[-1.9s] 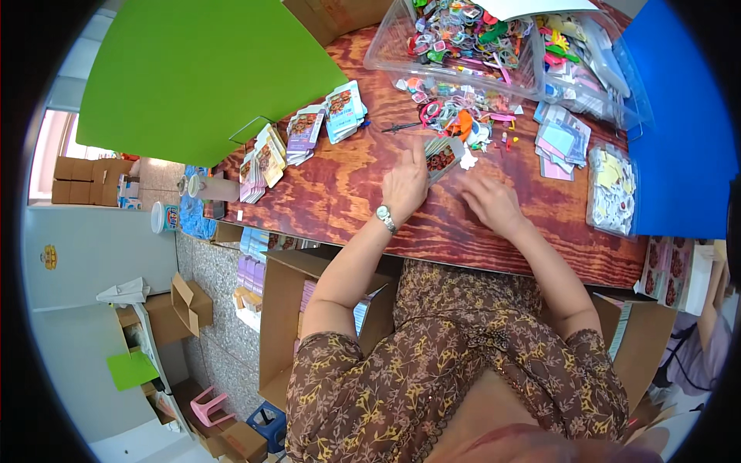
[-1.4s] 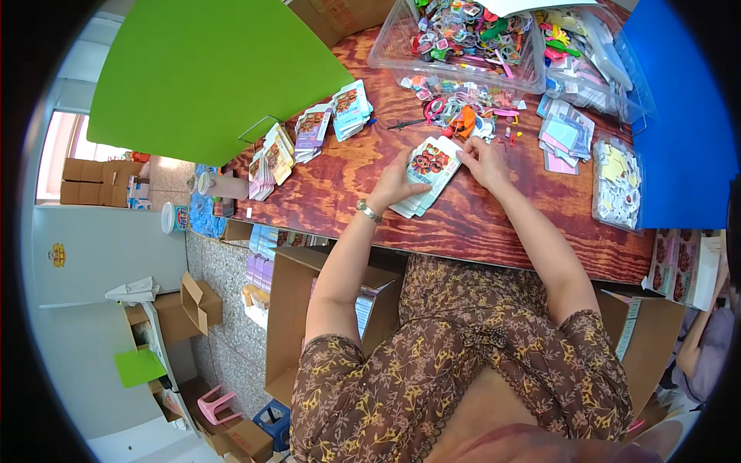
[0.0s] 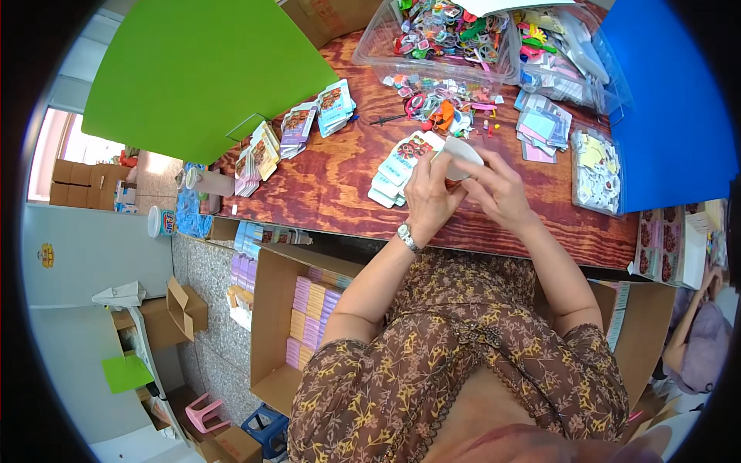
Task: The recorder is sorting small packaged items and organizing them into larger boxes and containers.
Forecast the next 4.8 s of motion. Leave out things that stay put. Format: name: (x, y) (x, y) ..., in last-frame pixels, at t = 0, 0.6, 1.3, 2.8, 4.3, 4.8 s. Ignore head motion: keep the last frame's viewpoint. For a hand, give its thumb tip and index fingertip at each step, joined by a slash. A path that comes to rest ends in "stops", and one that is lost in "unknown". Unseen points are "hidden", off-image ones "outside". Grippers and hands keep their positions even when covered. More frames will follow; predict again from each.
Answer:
light-blue printed carton: (459, 160) (461, 172) (469, 182) (538, 188) stops
light-blue printed carton: hidden hidden hidden (438, 162) (455, 192) (488, 178)
left hand: (462, 181)/(447, 152) (468, 187)/(439, 140) (469, 191)/(445, 149) (450, 176)/(429, 147) (461, 194)/(441, 153) (465, 174)/(430, 131)
right hand: (467, 180)/(466, 160) (474, 174)/(472, 161) (489, 192)/(485, 171) (457, 175)/(453, 156) (474, 189)/(472, 168) (522, 164)/(524, 144)

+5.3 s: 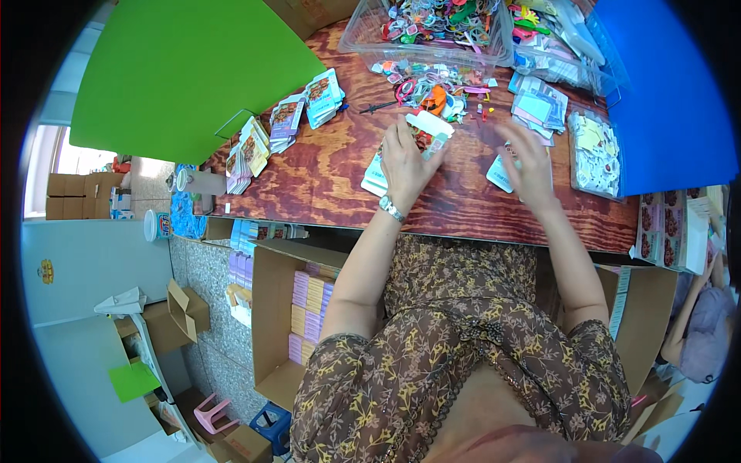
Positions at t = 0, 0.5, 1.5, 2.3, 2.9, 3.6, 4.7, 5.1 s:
light-blue printed carton: (427, 134) (453, 159) (452, 172) (449, 178) (460, 170) (502, 224) stops
light-blue printed carton: hidden hidden hidden hidden hidden (413, 140) (439, 172) (442, 172)
left hand: (442, 149)/(401, 114) (465, 172)/(445, 147) (468, 178)/(439, 137) (461, 183)/(427, 141) (472, 183)/(439, 134) (434, 152)/(396, 125) (455, 180)/(424, 137) (458, 179)/(422, 135)
right hand: (501, 151)/(501, 126) (465, 169)/(461, 145) (467, 164)/(460, 150) (471, 179)/(461, 159) (485, 166)/(481, 146) (457, 170)/(450, 144) (462, 166)/(455, 152) (470, 174)/(464, 146)

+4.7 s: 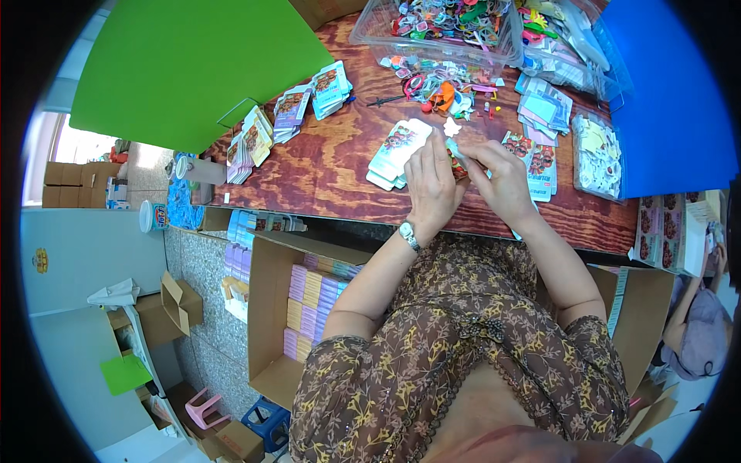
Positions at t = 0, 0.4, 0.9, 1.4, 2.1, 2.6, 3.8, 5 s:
light-blue printed carton: (456, 162) (459, 162) (483, 168) (516, 135) (516, 135) (516, 135) (516, 135) hidden
light-blue printed carton: hidden hidden hidden hidden (450, 144) (474, 163) (465, 171) (528, 142)
left hand: (462, 175)/(435, 130) (465, 174)/(433, 128) (474, 176)/(444, 121) (425, 161)/(392, 124) (459, 165)/(432, 125) (472, 185)/(463, 157) (468, 190)/(449, 142) (463, 174)/(441, 140)
right hand: (471, 160)/(465, 147) (479, 169)/(474, 141) (507, 153)/(506, 133) (508, 181)/(507, 158) (480, 174)/(478, 148) (498, 147)/(486, 144) (478, 182)/(477, 156) (467, 168)/(461, 149)

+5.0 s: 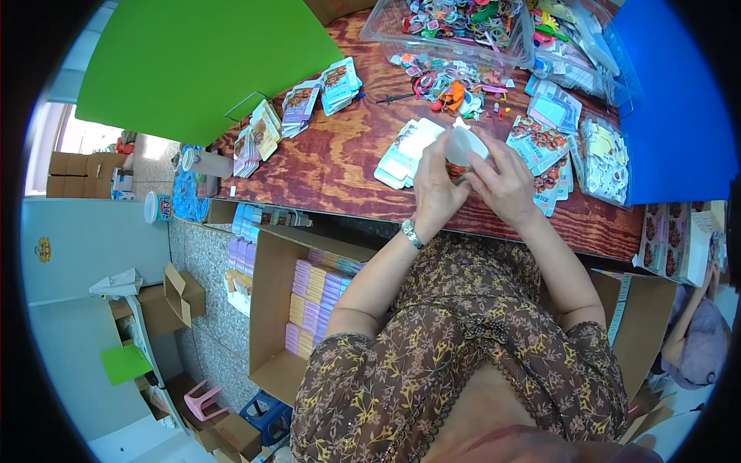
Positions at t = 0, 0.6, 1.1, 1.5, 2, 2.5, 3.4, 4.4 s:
stack of flat light-blue cartons: (404, 154) (404, 154) (404, 154) (404, 154) (404, 154) (413, 149) (349, 84) (375, 68)
light-blue printed carton: (462, 153) (469, 166) (476, 170) (469, 166) (473, 169) (541, 145) (516, 122) (509, 112)
left hand: (471, 174)/(450, 140) (475, 185)/(452, 136) (478, 189)/(460, 144) (474, 184)/(451, 138) (470, 184)/(455, 142) (415, 168)/(391, 147) (349, 97)/(341, 89) (477, 147)/(460, 117)
right hand: (476, 170)/(470, 150) (480, 166)/(478, 154) (488, 163)/(488, 152) (485, 174)/(476, 156) (482, 184)/(481, 152) (563, 142)/(569, 118) (535, 147)/(537, 114) (510, 141)/(509, 99)

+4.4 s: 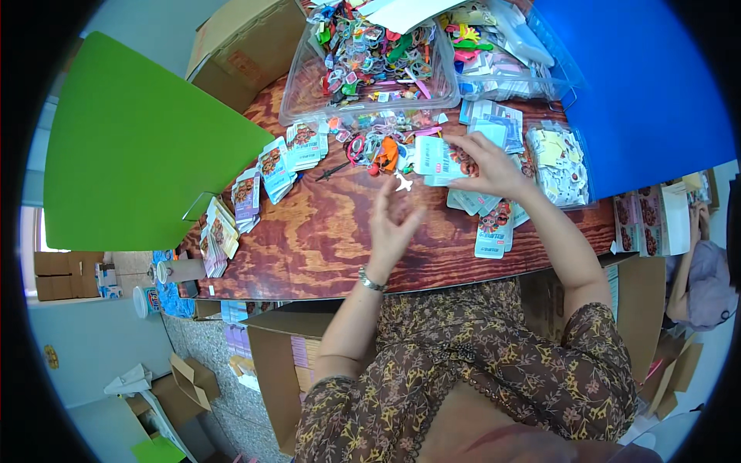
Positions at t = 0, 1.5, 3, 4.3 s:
light-blue printed carton: (446, 157) (414, 216) (395, 226) (410, 219)
left hand: (422, 206)/(397, 179) (429, 223)/(395, 212) (410, 239)/(373, 220) (418, 237)/(389, 208)
right hand: (454, 187)/(442, 143) (430, 203)/(422, 198) (414, 146)/(412, 138) (401, 162)/(393, 153)

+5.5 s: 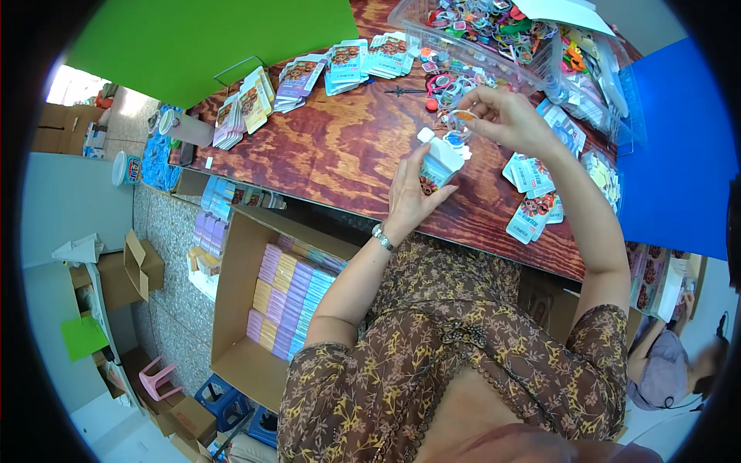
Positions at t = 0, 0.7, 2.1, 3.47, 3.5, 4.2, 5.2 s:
light-blue printed carton: (439, 166) (454, 175) (473, 183) (494, 180) (496, 179) (459, 174) (463, 199)
left hand: (452, 189)/(427, 145) (460, 194)/(442, 146) (478, 203)/(474, 154) (490, 201)/(487, 153) (493, 201)/(491, 153) (473, 192)/(447, 148) (451, 206)/(452, 193)
right hand: (468, 126)/(461, 110) (499, 166)/(494, 143) (598, 201)/(602, 202) (598, 182)/(600, 169) (592, 177)/(594, 163) (476, 191)/(479, 176) (477, 203)/(476, 193)

